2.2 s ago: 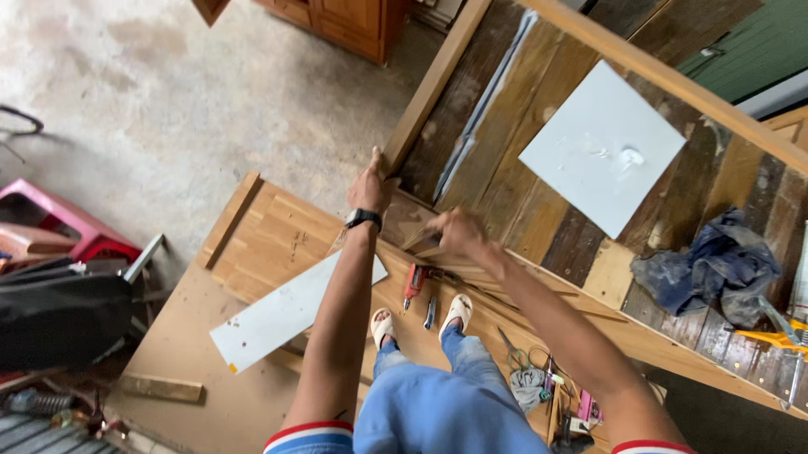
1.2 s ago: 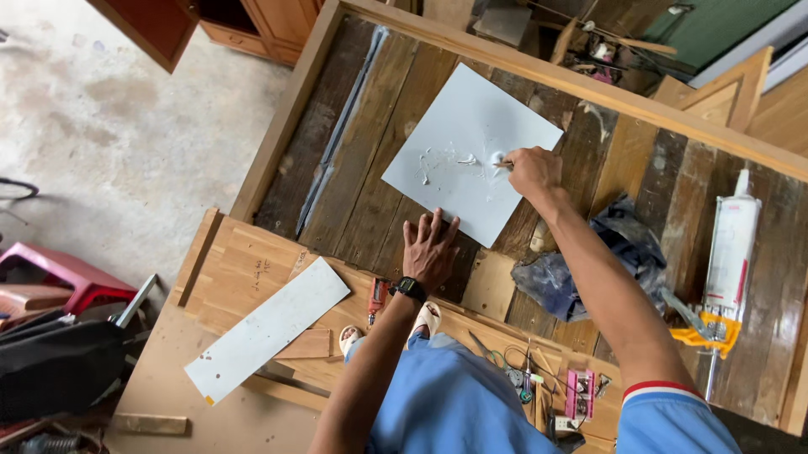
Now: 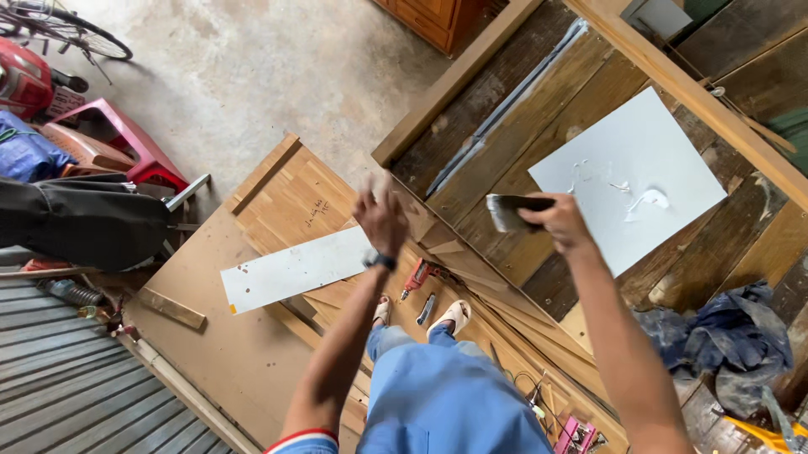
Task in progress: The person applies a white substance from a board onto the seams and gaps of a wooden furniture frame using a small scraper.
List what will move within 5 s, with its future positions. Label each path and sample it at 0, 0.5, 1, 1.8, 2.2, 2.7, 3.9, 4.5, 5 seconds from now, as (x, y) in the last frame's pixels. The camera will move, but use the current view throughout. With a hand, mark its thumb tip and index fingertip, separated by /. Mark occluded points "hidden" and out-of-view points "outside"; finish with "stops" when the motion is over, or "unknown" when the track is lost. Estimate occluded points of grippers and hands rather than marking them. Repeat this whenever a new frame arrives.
small flat scraper: (515, 211) (455, 190) (448, 204) (448, 186) (434, 204) (431, 200) (429, 204) (434, 198) (438, 194)
left hand: (388, 198)/(387, 174) (397, 159)/(396, 140) (389, 161)/(396, 140) stops
right hand: (515, 215)/(520, 201) (463, 191)/(457, 182) (460, 205)/(449, 198) (466, 197)/(450, 190) (452, 210)/(438, 211) (448, 210)/(436, 211) (445, 206)/(432, 209) (455, 204)/(433, 199) (460, 203)/(440, 192)

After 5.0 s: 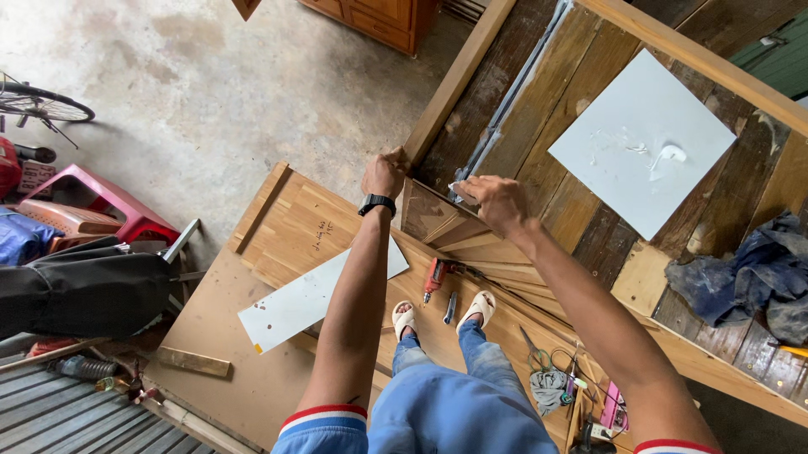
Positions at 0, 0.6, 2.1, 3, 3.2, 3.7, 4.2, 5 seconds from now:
small flat scraper: (462, 192) (456, 205) (446, 182) (466, 181) (459, 182) (443, 183) (603, 103) (548, 1)
left hand: (406, 165)/(405, 150) (405, 165)/(404, 152) (407, 164)/(412, 159) (406, 165)/(407, 151) (407, 168)/(406, 154) (408, 170)/(400, 155) (399, 163)/(394, 155) (402, 159)/(392, 164)
right hand: (486, 196)/(464, 189) (462, 221)/(452, 207) (446, 184)/(448, 189) (466, 202)/(468, 202) (440, 201)/(440, 205) (429, 199)/(447, 194) (610, 109)/(603, 98) (563, 11)/(552, 8)

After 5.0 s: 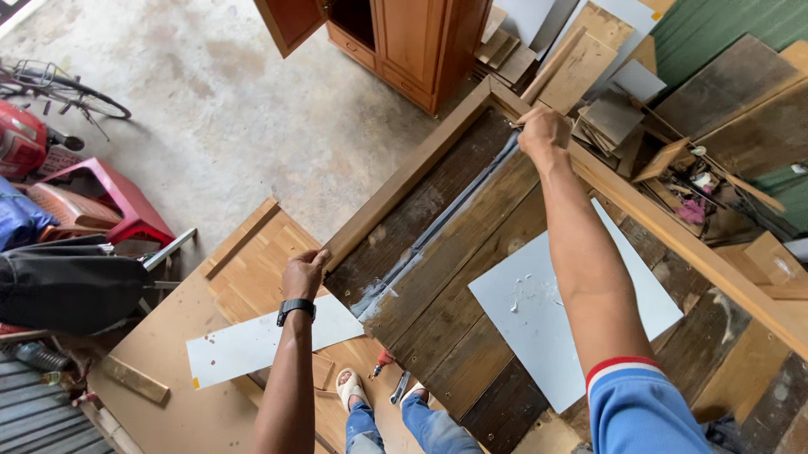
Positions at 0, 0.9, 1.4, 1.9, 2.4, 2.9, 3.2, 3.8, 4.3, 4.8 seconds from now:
small flat scraper: (516, 124) (422, 230) (351, 316) (474, 420) outside (637, 339) (619, 326) (648, 359) (630, 324) (584, 191)
square white board: (574, 303) (574, 303) (574, 303) (574, 303) (586, 304) (593, 316) (590, 312) (601, 320) (625, 342) (625, 342)
left hand: (332, 252)/(326, 252) (336, 251)/(334, 252) (338, 251)/(338, 252) (369, 260)/(365, 232) (518, 330)/(490, 287) (526, 366)/(503, 306) (524, 367)/(501, 304) (535, 371)/(516, 302) (419, 229)/(417, 204) (389, 209)/(373, 211)
right hand: (529, 136)/(520, 130) (431, 245)/(421, 235) (364, 342)/(355, 330) (455, 407)/(475, 397) outside (636, 343)/(628, 335) (635, 344)/(616, 333) (645, 354)/(649, 348) (622, 325)/(617, 317) (579, 186)/(615, 189)

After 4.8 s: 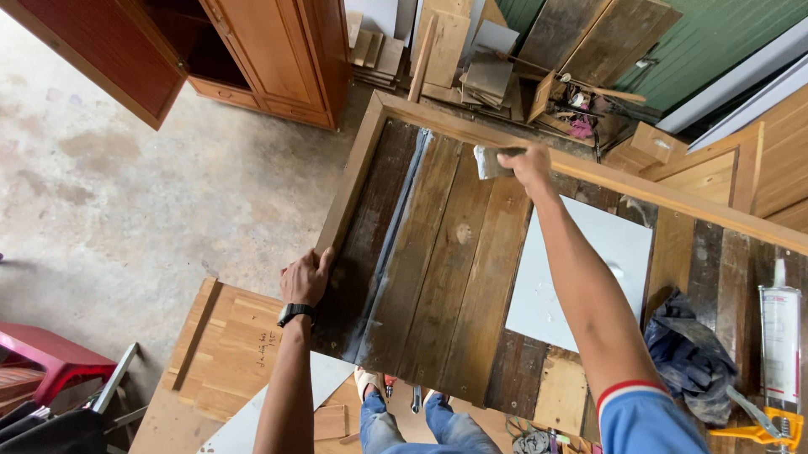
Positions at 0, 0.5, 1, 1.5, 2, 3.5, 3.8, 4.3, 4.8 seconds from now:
small flat scraper: (494, 161) (477, 147) (481, 143) (474, 144) (476, 144) (463, 173) (458, 184) (453, 212) (473, 151)
right hand: (488, 160)/(516, 150) (480, 144)/(474, 140) (489, 145)/(478, 142) (479, 144)/(467, 144) (486, 146)/(470, 141) (471, 170)/(459, 168) (470, 187)/(455, 183) (463, 210)/(447, 204) (481, 151)/(468, 149)

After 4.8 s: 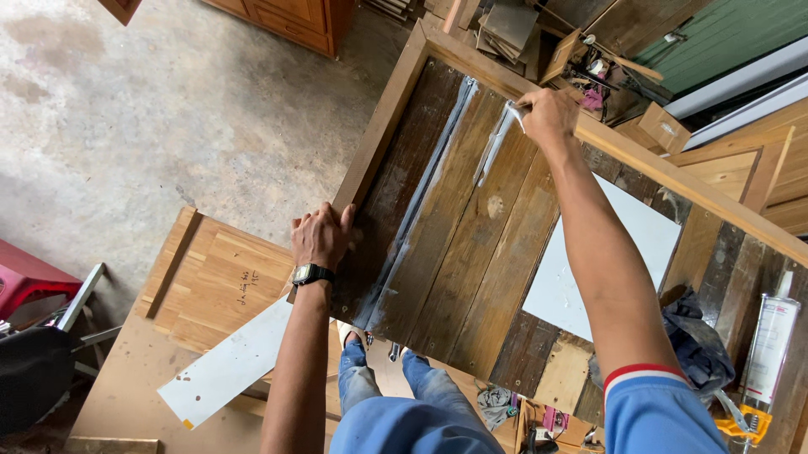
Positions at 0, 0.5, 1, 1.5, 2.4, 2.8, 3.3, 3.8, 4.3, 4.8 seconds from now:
small flat scraper: (518, 112) (500, 145) (522, 110) (505, 138) (456, 273) (658, 310) (649, 266) (674, 291) (618, 286) (506, 174)
left hand: (353, 209)/(331, 222) (352, 207)/(332, 222) (353, 210)/(332, 223) (353, 208)/(333, 222) (358, 207)/(337, 220) (416, 250)/(412, 243) (542, 331)/(549, 314) (546, 337)/(551, 316) (313, 224)/(301, 217) (317, 234)/(321, 252)
right hand: (527, 114)/(512, 109) (511, 146)/(497, 139) (530, 106)/(517, 102) (514, 140)/(498, 134) (466, 270)/(453, 263) (656, 312)/(658, 301) (659, 276)/(644, 265) (675, 291)/(679, 282) (613, 287)/(618, 277) (509, 173)/(512, 161)

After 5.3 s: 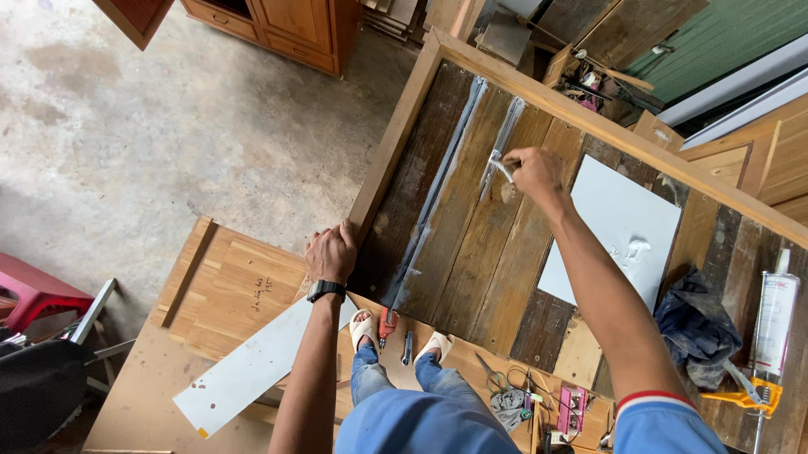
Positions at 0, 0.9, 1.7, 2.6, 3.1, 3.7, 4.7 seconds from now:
small flat scraper: (504, 168) (502, 160) (483, 228) (505, 150) (492, 189) (466, 255) (504, 174)
right hand: (520, 168)/(503, 163) (518, 163)/(500, 157) (496, 224)/(478, 221) (520, 151)/(500, 143) (508, 196)/(487, 186) (477, 251)/(464, 254) (516, 174)/(499, 163)

